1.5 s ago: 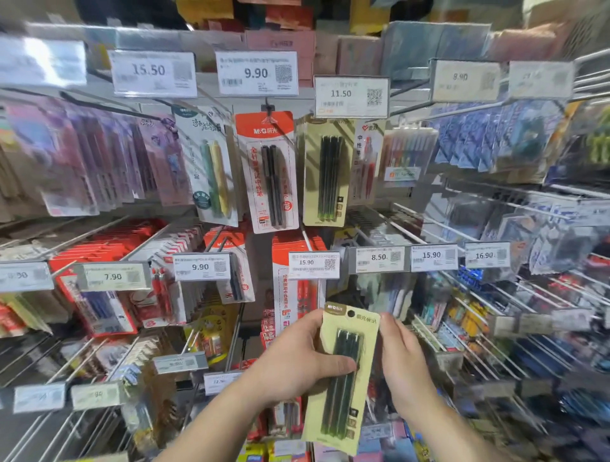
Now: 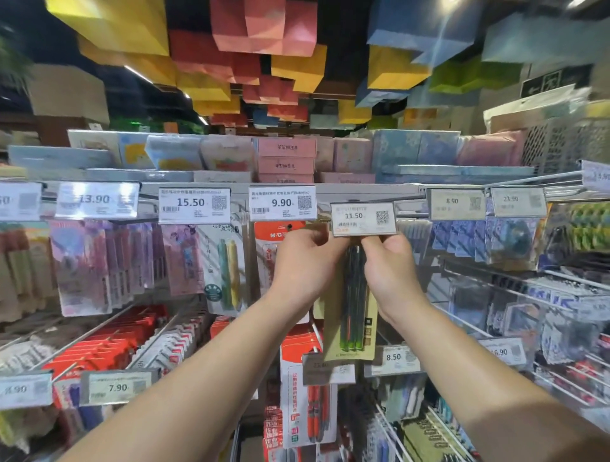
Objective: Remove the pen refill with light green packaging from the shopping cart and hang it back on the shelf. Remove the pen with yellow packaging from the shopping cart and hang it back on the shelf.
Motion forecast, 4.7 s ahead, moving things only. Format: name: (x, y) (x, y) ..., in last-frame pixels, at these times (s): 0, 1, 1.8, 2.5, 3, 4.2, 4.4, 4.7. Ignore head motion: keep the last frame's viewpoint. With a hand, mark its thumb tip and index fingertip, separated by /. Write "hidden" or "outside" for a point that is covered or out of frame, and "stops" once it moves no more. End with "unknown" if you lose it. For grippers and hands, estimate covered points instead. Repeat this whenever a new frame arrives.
pale green pack of pen refills: (351, 295) (344, 284) (319, 284) hidden hidden hidden hidden hidden
left hand: (349, 227)/(344, 253) (302, 263)/(306, 269) (370, 354)/(379, 361) outside unknown
right hand: (360, 229)/(348, 220) (358, 239)/(358, 233) (474, 364)/(468, 365) unknown

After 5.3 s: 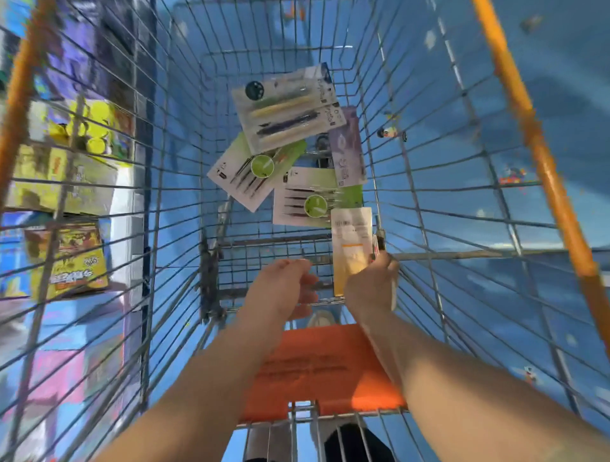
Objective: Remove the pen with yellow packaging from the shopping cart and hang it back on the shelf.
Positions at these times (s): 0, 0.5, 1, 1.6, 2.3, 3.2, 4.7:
yellow and white pen pack: (352, 250) (352, 250) (338, 253) (323, 258) (321, 268) (331, 246) (366, 265)
red 2B pencil pack: (376, 250) (357, 240) (296, 262) (281, 276) (274, 268) (277, 271) (273, 266)
light green pen in scalloped pack: hidden hidden (267, 231) hidden hidden (306, 274) (305, 261)
left hand: (306, 261)/(312, 266) (303, 264)/(308, 269) (301, 245)/(296, 251) (289, 263)/(290, 266) (284, 262)/(286, 260) (283, 256)/(290, 259) (273, 242)/(283, 244)
right hand: (361, 274)/(380, 256) (368, 248)/(363, 246) (301, 236)/(288, 228) (310, 260)/(338, 247) (326, 259)/(320, 256) (335, 237)/(335, 231) (380, 262)/(389, 254)

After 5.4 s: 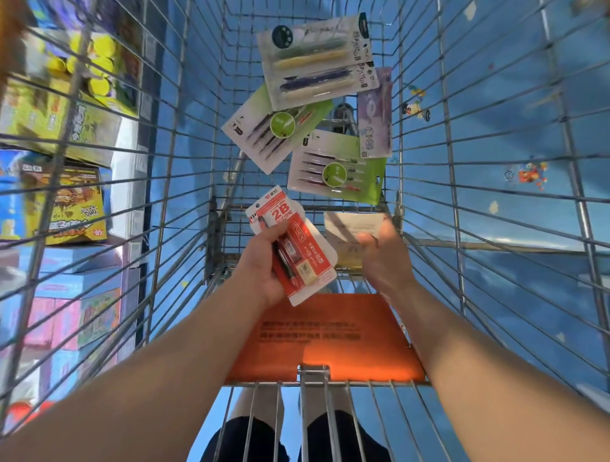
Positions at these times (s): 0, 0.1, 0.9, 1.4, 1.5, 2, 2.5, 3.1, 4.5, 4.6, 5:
yellow and white pen pack: (353, 242) (354, 243) (360, 242) (371, 206) (373, 213) (372, 211) (365, 222) (341, 195) (403, 253) (401, 334) hidden
red 2B pencil pack: (292, 246) (292, 246) (289, 241) (286, 228) (287, 218) (286, 219) (281, 221) (280, 222) (247, 243) (193, 274) hidden
light green pen in scalloped pack: (324, 248) (325, 248) (323, 243) (322, 227) (324, 216) (325, 219) (320, 221) (317, 221) hidden hidden hidden
left hand: (297, 224)/(303, 230) (298, 225)/(303, 231) (295, 220)/(299, 222) (292, 206)/(296, 207) (294, 195)/(299, 198) (292, 196)/(297, 198) (288, 196)/(293, 198) (286, 196)/(289, 198) (287, 199)/(342, 212) (241, 209)/(344, 210) unknown
right hand: (366, 234)/(366, 226) (369, 234)/(366, 225) (369, 265)/(369, 262) (376, 236)/(378, 239) (374, 239)/(377, 239) (376, 240)/(377, 247) (374, 251)/(374, 261) (377, 228)/(369, 226) (463, 123)/(493, 59) unknown

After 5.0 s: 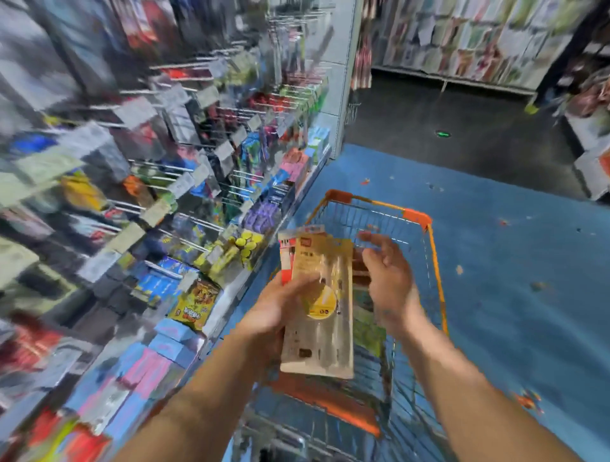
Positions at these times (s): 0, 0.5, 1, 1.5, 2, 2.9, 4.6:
yellow and white pen pack: (319, 307) outside hidden hidden hidden hidden hidden
red 2B pencil pack: (288, 267) outside hidden hidden hidden hidden hidden
left hand: (321, 278)/(322, 279) outside/(3, 335) unknown
right hand: (365, 247)/(356, 238) (5, 271)/(9, 283) unknown

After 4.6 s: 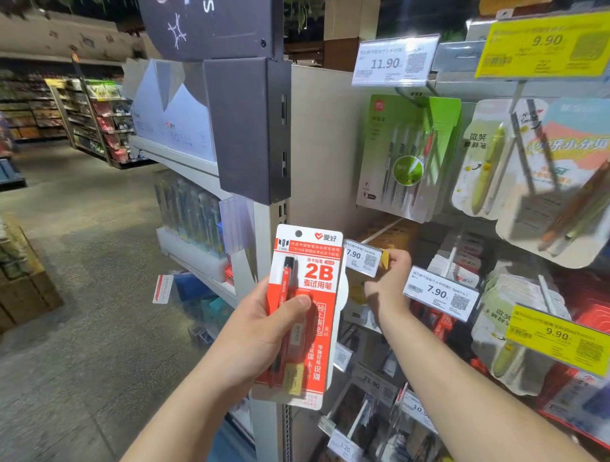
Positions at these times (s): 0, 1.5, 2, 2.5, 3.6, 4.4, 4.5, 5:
red 2B pencil pack: (299, 317) (432, 363) (426, 353) (421, 344) (438, 316) stops
light green pen in scalloped pack: (340, 295) (351, 337) (334, 338) (315, 340) (426, 403) (511, 392) (515, 384) (520, 374)
left hand: (306, 299)/(311, 287) (339, 324)/(350, 300) unknown
right hand: (367, 280)/(384, 254) (443, 319)/(443, 303) unknown

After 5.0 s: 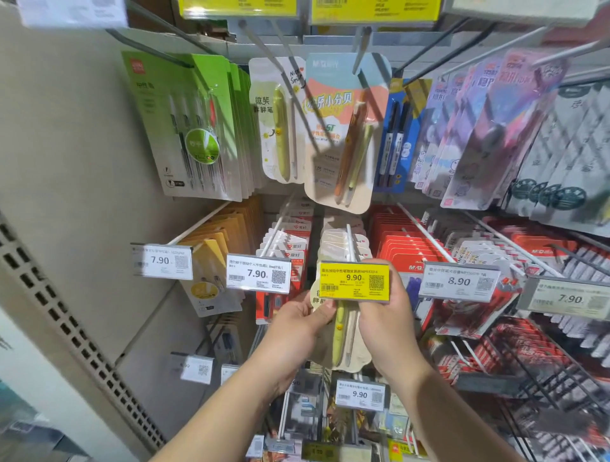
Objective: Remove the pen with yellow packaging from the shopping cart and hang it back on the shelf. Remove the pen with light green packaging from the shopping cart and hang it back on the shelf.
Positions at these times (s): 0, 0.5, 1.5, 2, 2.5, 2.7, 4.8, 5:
light green pen in scalloped pack: (341, 322) (343, 305) (348, 298) hidden hidden hidden hidden hidden
left hand: (332, 302)/(345, 299) (327, 287)/(327, 289) outside unknown
right hand: (346, 285)/(352, 271) (343, 273)/(351, 253) outside unknown

